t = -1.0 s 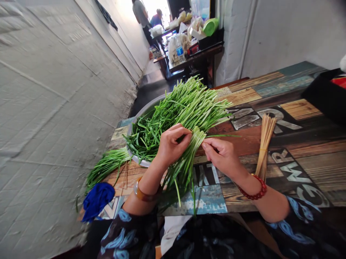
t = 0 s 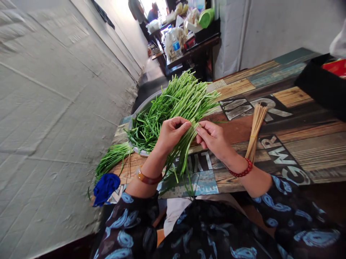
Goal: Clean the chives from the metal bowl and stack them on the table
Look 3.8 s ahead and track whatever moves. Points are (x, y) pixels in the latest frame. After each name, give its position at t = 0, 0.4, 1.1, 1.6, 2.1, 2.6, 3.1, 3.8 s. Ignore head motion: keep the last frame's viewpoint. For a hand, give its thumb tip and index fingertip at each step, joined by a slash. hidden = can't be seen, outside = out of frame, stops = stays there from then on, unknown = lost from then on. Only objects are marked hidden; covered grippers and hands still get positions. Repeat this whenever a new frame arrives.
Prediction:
left hand: (192, 124)/(190, 128) (192, 124)/(190, 128) (192, 124)/(190, 128) (193, 124)/(191, 130) (193, 126)/(192, 131) (192, 127)/(193, 130) (192, 129)/(190, 133) (195, 130)/(195, 132)

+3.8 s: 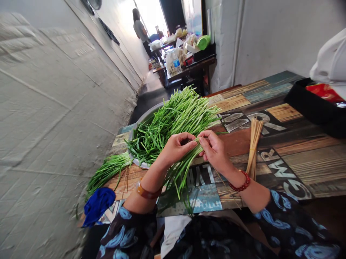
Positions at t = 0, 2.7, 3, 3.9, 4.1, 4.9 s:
bunch of chives on a skewer: (185, 163) (182, 169) (131, 176) (178, 164) (187, 160) (196, 154)
left hand: (200, 142)/(198, 144) (185, 166)/(182, 161) (130, 161)/(138, 159) (196, 150)/(190, 152) (195, 145)/(196, 143) (191, 139)/(194, 143)
right hand: (199, 137)/(198, 139) (190, 165)/(197, 146) (153, 167)/(156, 159) (195, 155)/(194, 162) (204, 158)/(202, 165) (212, 157)/(209, 165)

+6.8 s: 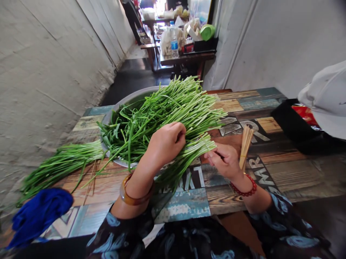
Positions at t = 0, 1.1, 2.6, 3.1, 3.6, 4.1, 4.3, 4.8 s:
single chive stalk: hidden (141, 150) (142, 156) (141, 156) (135, 159) (134, 163) (133, 163) hidden
left hand: (180, 135)/(183, 138) (187, 134)/(191, 136) (188, 134)/(192, 138) (188, 135)/(189, 139) (185, 133)/(184, 140) (183, 133)/(184, 142) (182, 133)/(184, 140) (182, 132)/(185, 137)
right hand: (209, 152)/(207, 162) (209, 157)/(202, 164) (202, 154)/(195, 160) (199, 155)/(193, 162) (197, 152)/(191, 161) (198, 153)/(194, 160) stops

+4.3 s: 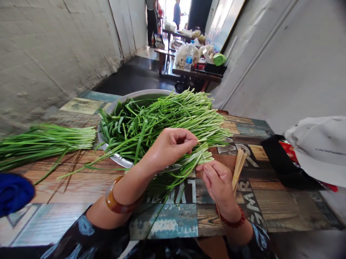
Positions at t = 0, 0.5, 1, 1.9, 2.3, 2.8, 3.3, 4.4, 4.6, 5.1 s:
bunch of chives on a skewer: (187, 166) (190, 164) (190, 165) (185, 169) (185, 172) (186, 174) (184, 174) (189, 167) stops
left hand: (197, 142)/(196, 150) (196, 141)/(198, 146) (199, 144)/(199, 152) (205, 152)/(201, 156) (208, 156)/(190, 164) (211, 157)/(198, 161) (188, 125)/(188, 127) (212, 141)/(206, 141) (211, 144)/(205, 144) (204, 144)/(206, 147)
right hand: (203, 166)/(197, 171) (203, 164)/(197, 169) (204, 164)/(198, 170) (204, 164)/(196, 169) (198, 168)/(193, 175) (201, 168)/(197, 177) (204, 168)/(199, 175) (209, 163)/(204, 170) (208, 163)/(203, 169) (207, 163)/(200, 169)

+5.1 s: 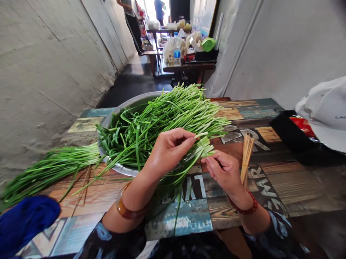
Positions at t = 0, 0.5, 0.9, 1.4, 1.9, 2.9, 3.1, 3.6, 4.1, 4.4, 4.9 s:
bunch of chives on a skewer: (187, 164) (186, 164) (186, 163) (186, 163) (186, 163) (186, 164) (185, 166) (187, 169) (189, 167) (191, 166) (189, 158)
left hand: (197, 140)/(200, 143) (195, 140)/(198, 143) (196, 140)/(198, 143) (194, 140)/(198, 141) (195, 140)/(199, 142) (197, 144)/(199, 148) (203, 145)/(204, 146) (210, 153)/(206, 144) (209, 150)/(202, 147) (212, 146)/(204, 151) (203, 140)/(199, 132)
right hand: (205, 158)/(200, 165) (205, 159)/(200, 165) (205, 159)/(200, 165) (206, 158)/(200, 165) (205, 158)/(199, 165) (203, 156)/(199, 164) (203, 158)/(198, 165) (205, 155)/(202, 160) (207, 153)/(203, 158) (207, 153)/(204, 159) (208, 151)/(201, 153)

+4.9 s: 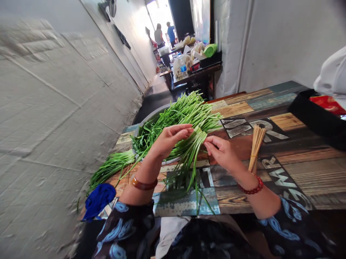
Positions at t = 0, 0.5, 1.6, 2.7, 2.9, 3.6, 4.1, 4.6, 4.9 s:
left hand: (191, 133)/(193, 129) (182, 129)/(185, 128) (184, 127)/(188, 124) (191, 131)/(192, 132) (191, 131)/(192, 133) (190, 129)/(191, 132) (188, 129)/(190, 133) (188, 130)/(190, 134) (191, 131)/(193, 136)
right hand: (204, 143)/(201, 146) (204, 142)/(203, 146) (205, 144)/(207, 147) (203, 145)/(200, 147) (202, 145)/(200, 148) (202, 146)/(197, 147) (202, 146)/(198, 149) (201, 145)/(199, 150) (200, 144)/(202, 154)

